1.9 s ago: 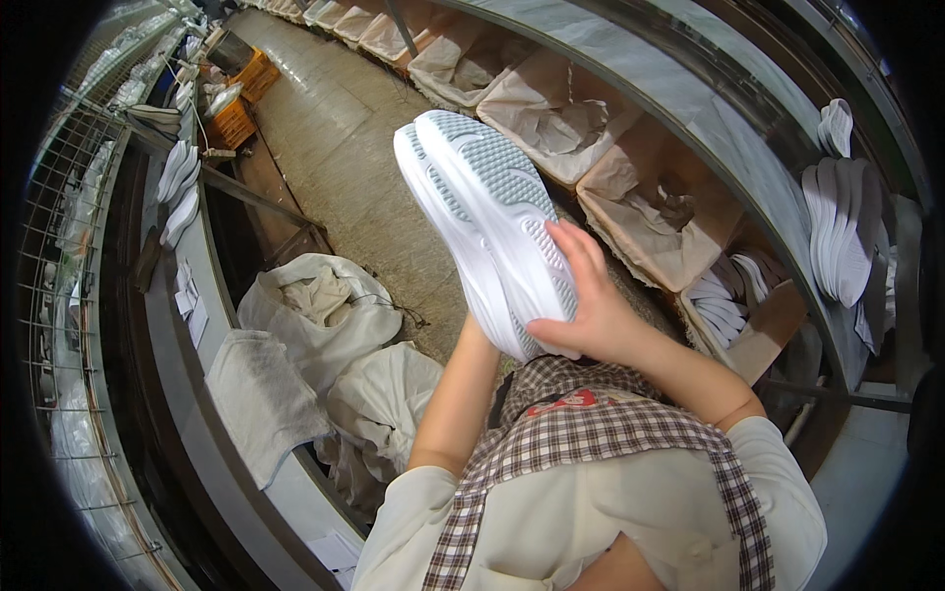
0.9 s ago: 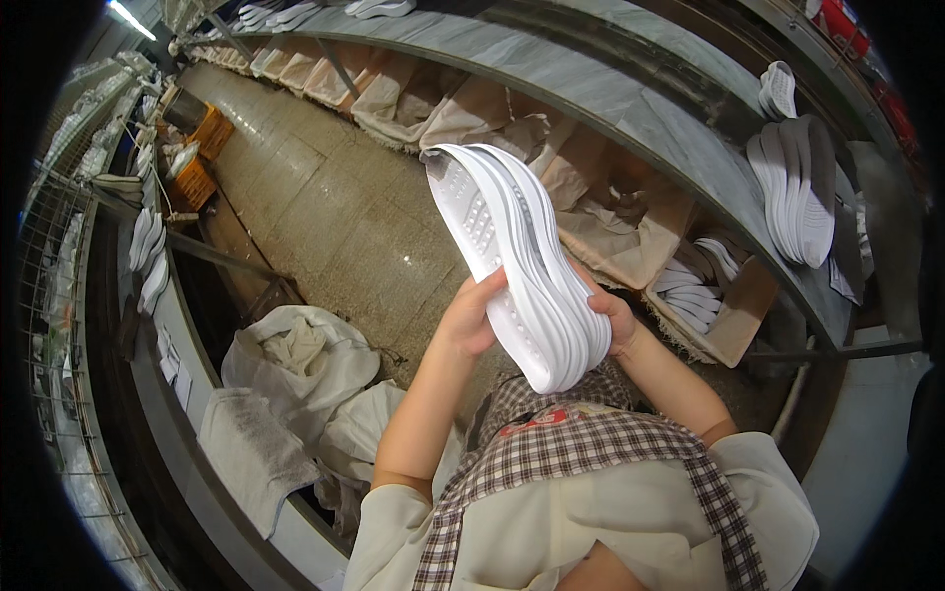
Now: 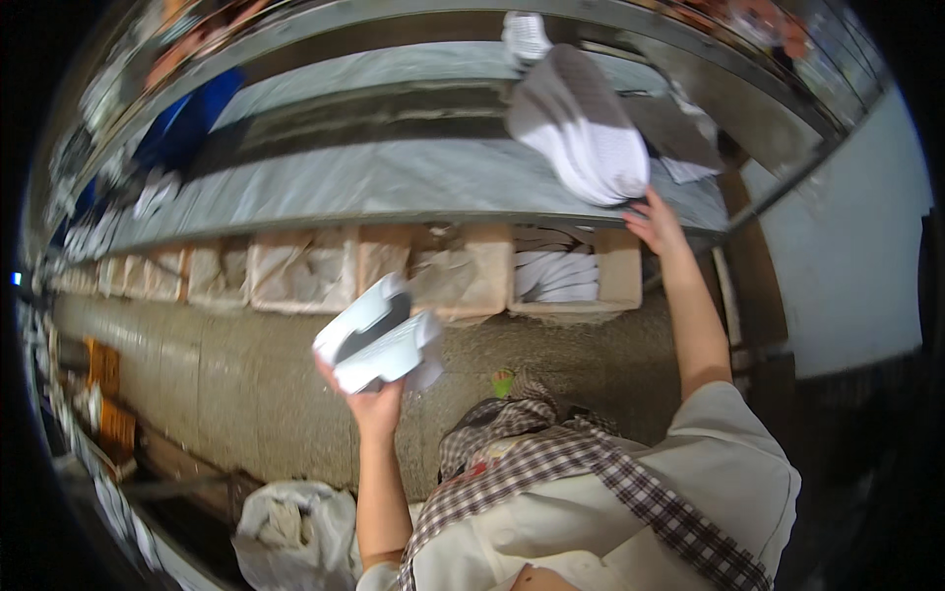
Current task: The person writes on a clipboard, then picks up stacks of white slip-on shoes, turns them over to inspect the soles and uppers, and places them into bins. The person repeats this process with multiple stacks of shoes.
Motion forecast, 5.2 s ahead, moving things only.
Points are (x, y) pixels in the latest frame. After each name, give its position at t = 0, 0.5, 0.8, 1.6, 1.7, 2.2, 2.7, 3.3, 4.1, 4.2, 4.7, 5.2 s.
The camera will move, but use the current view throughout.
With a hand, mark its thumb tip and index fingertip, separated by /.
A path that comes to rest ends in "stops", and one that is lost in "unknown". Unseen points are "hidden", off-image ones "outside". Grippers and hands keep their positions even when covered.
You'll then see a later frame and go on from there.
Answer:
small stack of white shoe soles: (378, 340) (403, 310) (394, 304) (499, 336) (524, 332) (567, 212) (553, 164) (538, 194) stops
tall stack of white shoe soles: (580, 127) (586, 125) (586, 125) (707, 348) (685, 385) (564, 332) (523, 255) (542, 264) (538, 170) (532, 148) (510, 144) (505, 152)
left hand: (407, 365)/(323, 342) (433, 332)/(344, 307) (412, 329)/(339, 293) (491, 350)/(492, 286) (516, 340)/(525, 281) (559, 216)/(562, 182) (540, 168)/(546, 143) (535, 246)/(564, 249) (564, 182)/(585, 177) (566, 160)/(580, 152) (555, 163)/(559, 152) (555, 172)/(566, 160)
right hand: (649, 185)/(643, 192) (625, 182)/(620, 189) (628, 175)/(620, 182) (659, 432)/(667, 421) (636, 457)/(647, 449) (562, 398)/(579, 395) (541, 300)/(560, 293) (550, 283)/(568, 275) (572, 285)/(585, 282) (567, 285)/(579, 283) (572, 284)/(575, 288) (559, 294)/(566, 293)

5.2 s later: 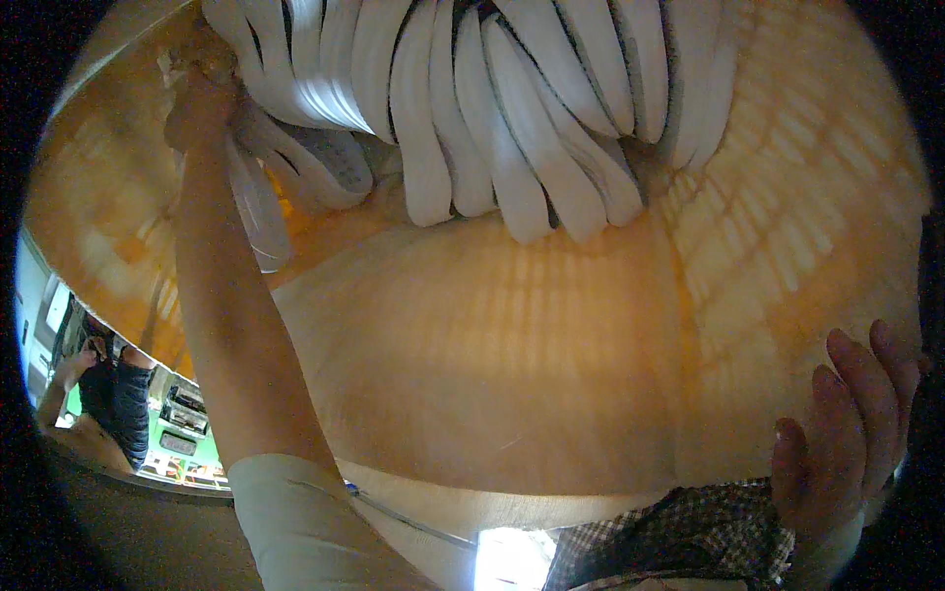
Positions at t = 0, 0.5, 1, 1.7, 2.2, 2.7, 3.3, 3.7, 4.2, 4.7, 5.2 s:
tall stack of white shoe soles: (251, 189) (223, 175) (223, 175) (243, 139) (204, 139) hidden hidden hidden hidden hidden hidden
left hand: (232, 74)/(197, 64) (337, 161)/(295, 156) (298, 146)/(285, 158) (296, 164)/(242, 168) (169, 291)/(248, 180) unknown
right hand: (807, 428)/(838, 362) (798, 390)/(820, 327) (792, 401)/(815, 339) (797, 405)/(818, 351) (771, 506)/(794, 517) unknown

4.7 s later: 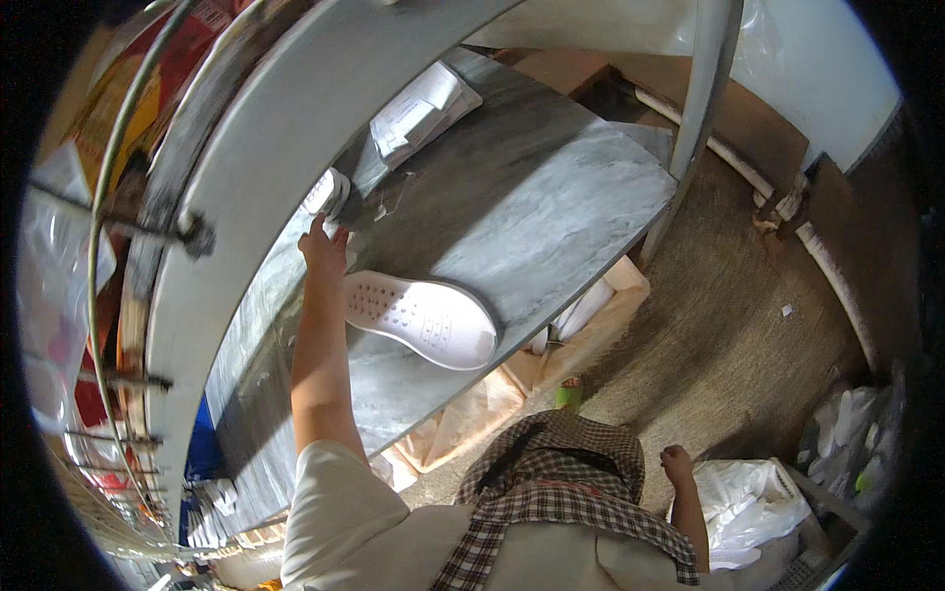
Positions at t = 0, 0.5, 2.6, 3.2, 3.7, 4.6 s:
stack of white shoe soles: (328, 194) (310, 183) (725, 434) (698, 456) (701, 457) (690, 429)
left hand: (320, 215)/(314, 225) (308, 211)/(317, 212) (720, 427)/(719, 401) (683, 433)/(688, 434) (684, 437)/(685, 433) (681, 419)/(685, 417)
right hand: (662, 454)/(664, 453) (651, 469)/(655, 467) (770, 467)/(743, 435) (752, 450)/(702, 435) (753, 457)/(709, 438) (741, 435)/(698, 420)

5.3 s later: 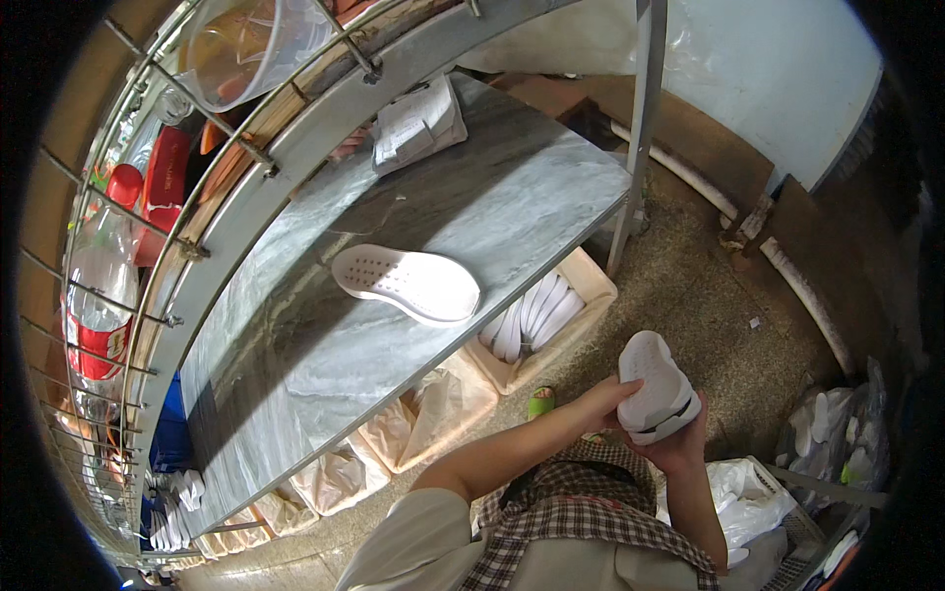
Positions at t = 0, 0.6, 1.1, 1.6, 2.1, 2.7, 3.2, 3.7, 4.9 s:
stack of white shoe soles: (654, 389) (677, 375) (688, 376) (737, 381) (727, 363) (717, 365) (695, 413) (686, 400) (682, 401)
left hand: (644, 379)/(646, 383) (662, 365)/(669, 373) (680, 360)/(690, 369) (704, 373)/(715, 326) (690, 384)/(698, 325) (676, 384)/(686, 340) (682, 388)/(691, 372) (676, 388)/(679, 365) (642, 372)/(683, 368)
right hand: (704, 391)/(660, 380) (734, 377)/(682, 370) (740, 371)/(697, 366) (764, 445)/(751, 359) (707, 462)/(738, 372) (691, 463)/(734, 376) (708, 421)/(737, 367) (705, 468)/(730, 388) (734, 472)/(734, 410)

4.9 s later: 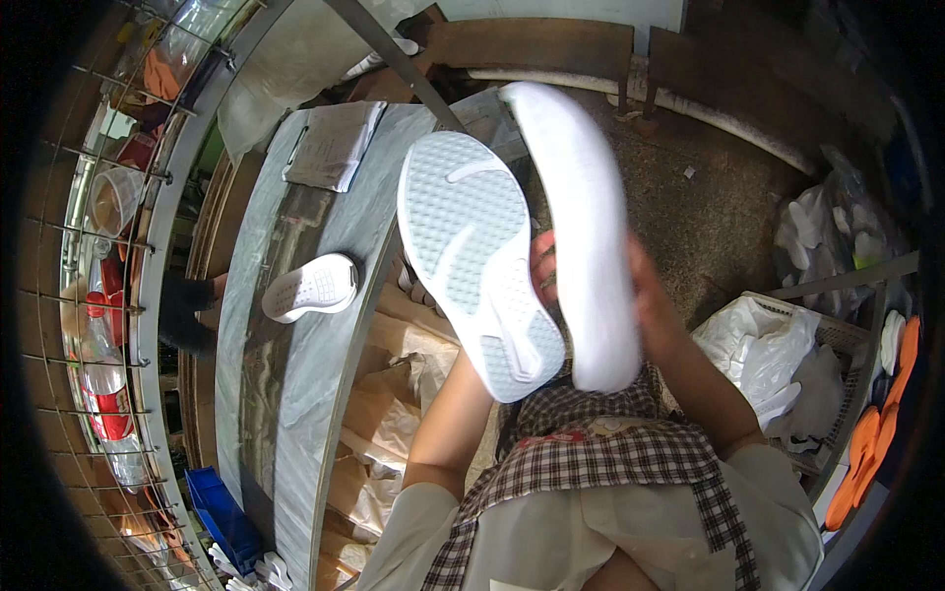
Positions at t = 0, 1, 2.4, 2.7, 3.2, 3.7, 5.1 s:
stack of white shoe soles: (524, 254) (489, 235) (324, 252) stops
single white sole with taped toe: (310, 287) (310, 287) (277, 367) (331, 331) (531, 317) (435, 355) (281, 361)
left hand: (478, 250)/(527, 228) (445, 266)/(428, 243) (312, 353)/(311, 344) (402, 291)/(412, 279) (424, 272)/(470, 263) (388, 331)/(422, 309) (430, 535)/(428, 533)
right hand: (628, 296)/(597, 237) (512, 228)/(512, 189) (367, 285)/(353, 257) (496, 391)/(469, 310) (594, 289)/(567, 236) (569, 280)/(527, 264) (353, 290)/(361, 283)

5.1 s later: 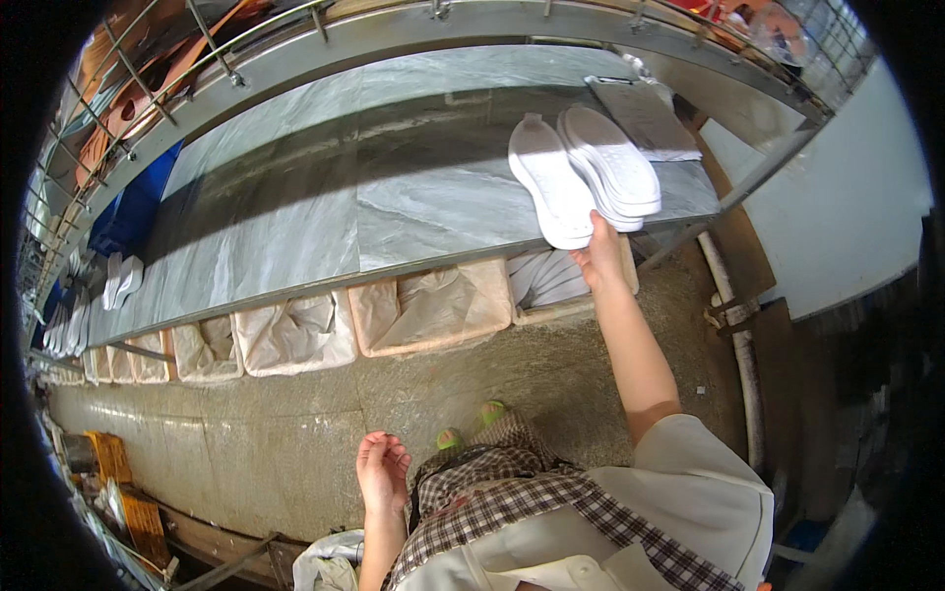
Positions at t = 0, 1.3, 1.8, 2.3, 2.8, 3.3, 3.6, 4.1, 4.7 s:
single white sole with taped toe: (551, 182) hidden hidden (188, 560) hidden hidden hidden hidden hidden
stack of white shoe soles: hidden (96, 225) (96, 225) (96, 225) (96, 225) (96, 225) (96, 225) (98, 232) (73, 323)
left hand: (379, 438)/(379, 435) (281, 517)/(300, 529) (191, 486)/(195, 493) (172, 488)/(176, 491) (173, 484)/(179, 485) (154, 430)/(159, 432) (152, 420)/(158, 423) (149, 420)/(155, 422) (131, 433)/(133, 426)
right hand: (594, 212)/(585, 211) (284, 423)/(303, 423) (184, 401)/(186, 399) (174, 437)/(177, 440) (160, 440)/(163, 437) (97, 271)/(99, 266) (129, 200)/(140, 199) (119, 211)/(127, 206) (107, 317)/(111, 311)

